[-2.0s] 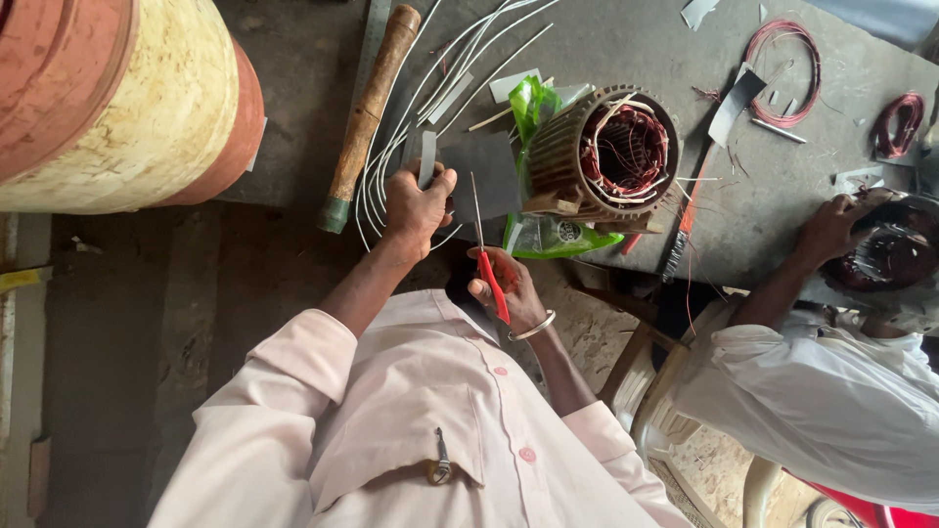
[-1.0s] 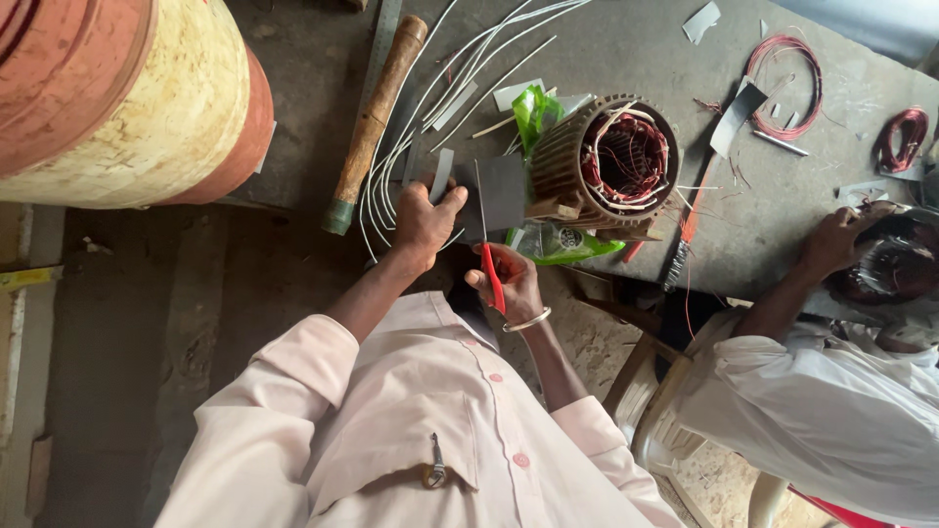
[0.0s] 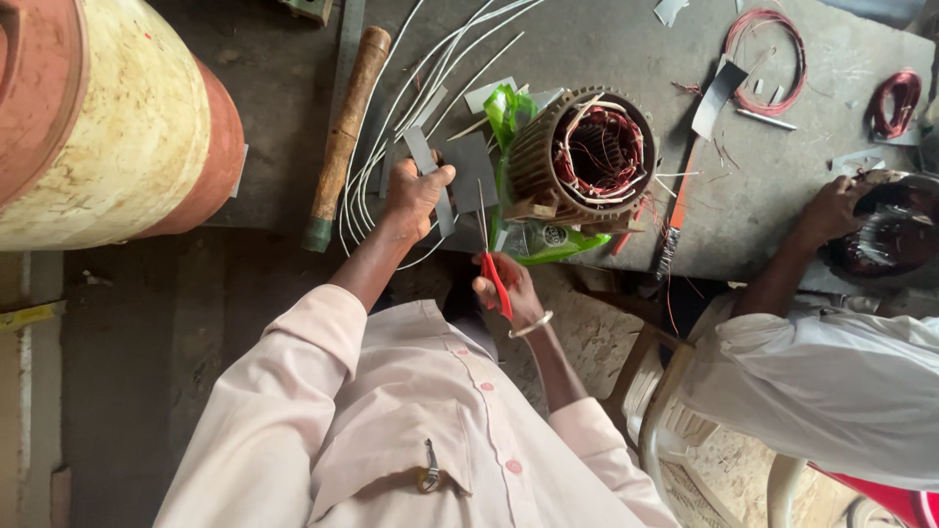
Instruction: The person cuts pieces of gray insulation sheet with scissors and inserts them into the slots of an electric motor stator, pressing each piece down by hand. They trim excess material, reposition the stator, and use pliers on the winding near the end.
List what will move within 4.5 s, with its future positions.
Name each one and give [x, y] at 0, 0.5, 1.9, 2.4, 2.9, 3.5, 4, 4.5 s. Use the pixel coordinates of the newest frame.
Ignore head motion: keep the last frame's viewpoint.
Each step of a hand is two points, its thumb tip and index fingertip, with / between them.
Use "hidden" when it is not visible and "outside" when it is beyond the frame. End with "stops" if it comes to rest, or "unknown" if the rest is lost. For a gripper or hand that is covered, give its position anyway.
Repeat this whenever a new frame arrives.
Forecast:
red-handled scissors: [487, 257] [485, 242] [490, 249] [479, 219] [477, 218] [470, 208] [480, 209] [482, 231]
gray insulation sheet: [468, 173] [474, 174] [453, 138] [461, 152] [466, 150] [459, 195] stops
gray insulation strip: [421, 153] [427, 151] [415, 122] [423, 134] [425, 129] [417, 133] [415, 125] [423, 132]
left hand: [455, 164]/[446, 150] [462, 166]/[457, 152] [455, 126]/[448, 111] [464, 138]/[452, 126] [465, 137]/[460, 123] [456, 138]/[446, 127] [448, 138]/[446, 126] [423, 142]/[422, 120]
right hand: [473, 280]/[474, 260] [472, 263]/[473, 246] [477, 281]/[470, 252] [460, 243]/[468, 220] [456, 243]/[470, 222] [445, 218]/[473, 197] [459, 223]/[477, 199] [465, 240]/[476, 224]

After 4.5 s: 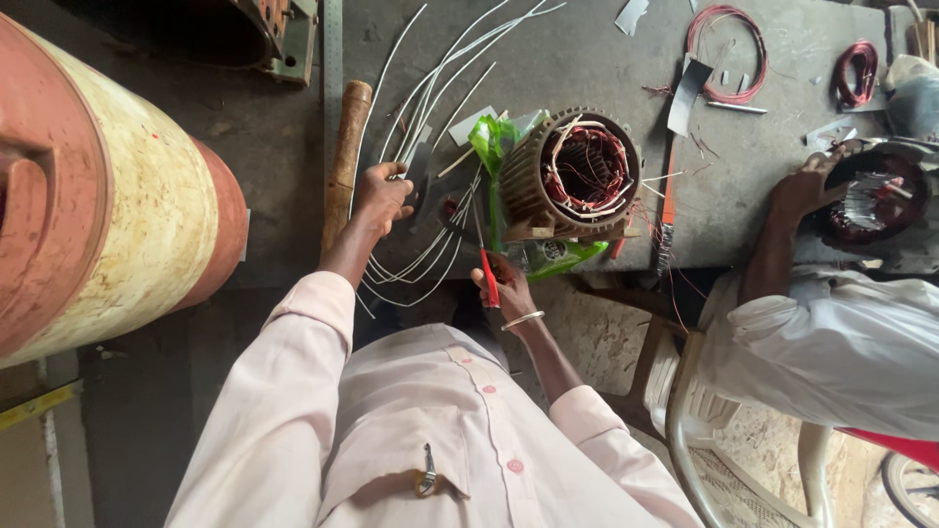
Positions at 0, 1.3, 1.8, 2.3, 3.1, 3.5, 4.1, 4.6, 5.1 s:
red-handled scissors: [484, 254] [507, 272] [552, 269] [585, 273] [661, 287] [610, 292] [667, 284] [657, 216] [672, 213]
gray insulation strip: [415, 169] [454, 207] [503, 226] [530, 249] [560, 264] [574, 254] [564, 239] [530, 227] [500, 188]
left hand: [416, 179]/[412, 157] [448, 206]/[452, 199] [518, 237]/[514, 237] [526, 241]/[514, 235] [554, 283]/[563, 252] [576, 268]/[579, 238] [563, 256]/[566, 232] [527, 240]/[502, 210] [498, 206]/[483, 206]
right hand: [470, 266]/[477, 247] [495, 316]/[504, 269] [532, 312]/[541, 255] [557, 317]/[558, 268] [606, 330]/[615, 274] [575, 334]/[577, 285] [632, 319]/[646, 272] [636, 240]/[652, 224] [631, 168]/[607, 159]

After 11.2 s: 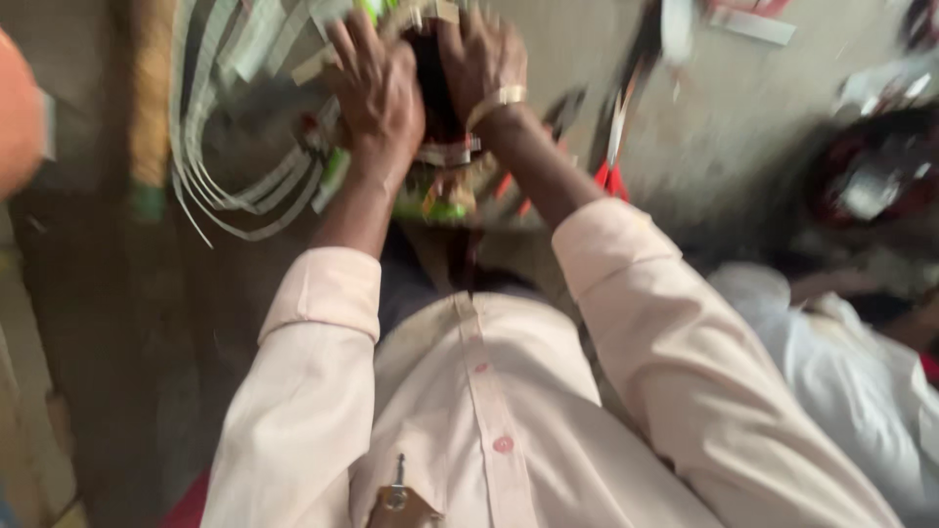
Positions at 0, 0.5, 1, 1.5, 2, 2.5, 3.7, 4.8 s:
electric motor stator: [437, 88] [434, 83] [436, 89] [436, 89] [436, 89] [434, 95] [455, 127] [463, 127]
gray insulation strip: hidden hidden [258, 97] [258, 97] [258, 97] [298, 102] hidden [439, 185]
left hand: [397, 51]/[390, 44] [395, 46]/[370, 27] [311, 225]/[309, 213] [281, 158]/[275, 144] [271, 124]/[258, 109] [317, 124]/[312, 121] unknown
right hand: [442, 39]/[437, 8] [450, 21]/[448, 8] [613, 235]/[614, 229] [598, 190]/[599, 183] [610, 201]/[615, 192] [486, 14]/[478, 2] [519, 163]/[542, 109] [547, 135]/[543, 110]

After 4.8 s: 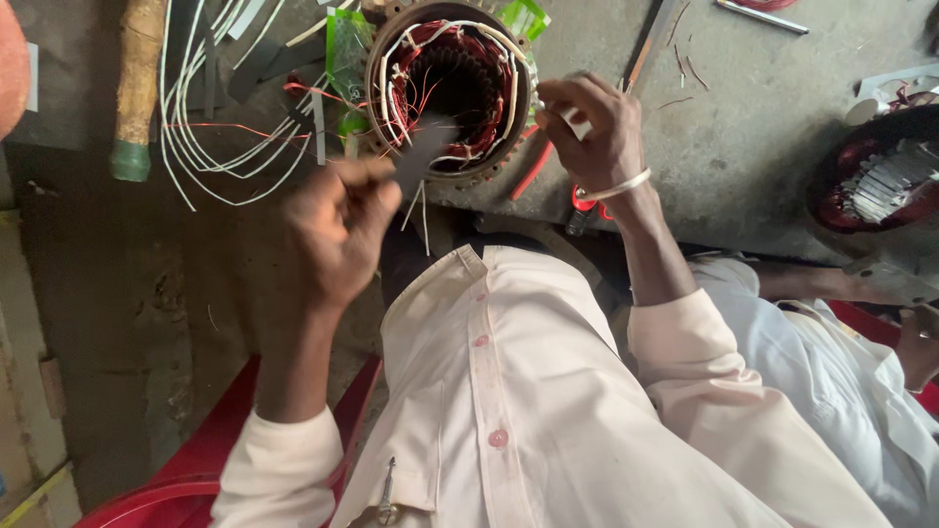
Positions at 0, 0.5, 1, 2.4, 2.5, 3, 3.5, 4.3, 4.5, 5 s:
electric motor stator: [446, 91] [453, 101] [458, 102] [457, 92] [452, 96] [457, 89] [458, 95] [454, 114] stops
gray insulation strip: [421, 153] [431, 39] [441, 44] hidden hidden hidden hidden hidden hidden hidden
gray insulation strip: [293, 59] [293, 59] [293, 59] [293, 59] [293, 59] [293, 59] [293, 59] [293, 59] [293, 59] [263, 58]
left hand: [396, 183]/[388, 165] [418, 42]/[418, 27] [403, 43]/[415, 40] [400, 28]/[386, 2] [399, 26]/[392, 17] [409, 9]/outside [422, 41]/[413, 12] [277, 81]/[242, 46] [279, 96]/[260, 62] [260, 63]/[261, 70]
right hand: [540, 112]/[537, 85] [466, 39]/[452, 17] [479, 44]/[469, 35] [444, 42]/[461, 27] [434, 39]/[463, 15] [441, 39]/outside [439, 44]/outside [610, 287]/[614, 280] [559, 322]/[564, 314] [549, 287]/[554, 279]

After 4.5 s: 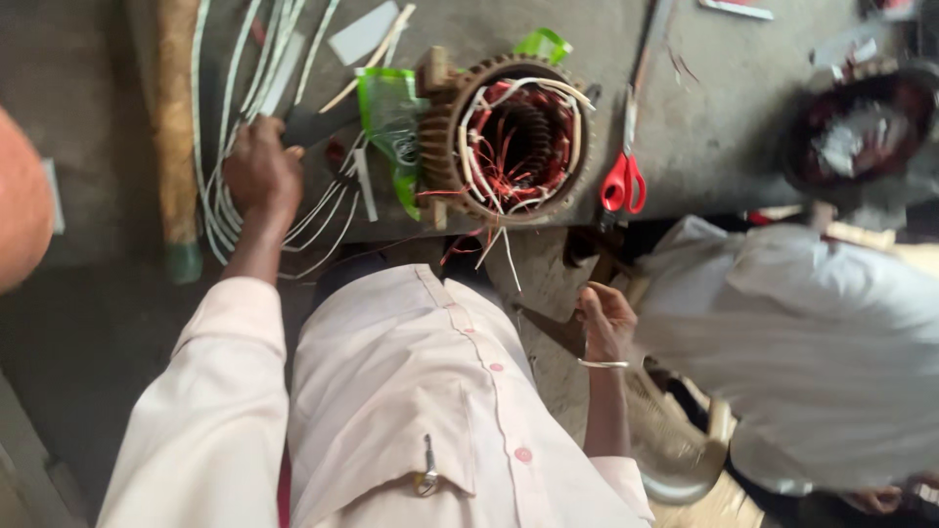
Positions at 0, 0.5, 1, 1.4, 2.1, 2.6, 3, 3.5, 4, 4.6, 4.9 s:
electric motor stator: [511, 142] [511, 142] [511, 142] [511, 142] [521, 137] [478, 132] [477, 131] [463, 135] stops
gray insulation strip: [312, 131] [309, 117] [443, 126] [552, 133] [482, 255] [303, 316] [436, 159] [426, 168] [417, 158] [426, 168] [420, 170]
left hand: [300, 142]/[278, 114] [310, 124]/[308, 129] [523, 158]/[549, 150] [527, 112]/[526, 114] [478, 252]/[470, 239] [325, 312]/[316, 324] [458, 185]/[442, 179] [441, 191]/[436, 200] [438, 175]/[429, 190] [414, 161]/[409, 171] [408, 159]/[404, 172]
right hand: [589, 293]/[590, 285] [579, 266]/[579, 258] [582, 205]/[611, 165] [576, 148]/[582, 130] [524, 269]/[464, 160] [464, 117]/[456, 84] [523, 18]/[527, 28] [515, 31]/[527, 31] [506, 30]/[518, 19] [558, 126]/[561, 101] [547, 137]/[548, 117]

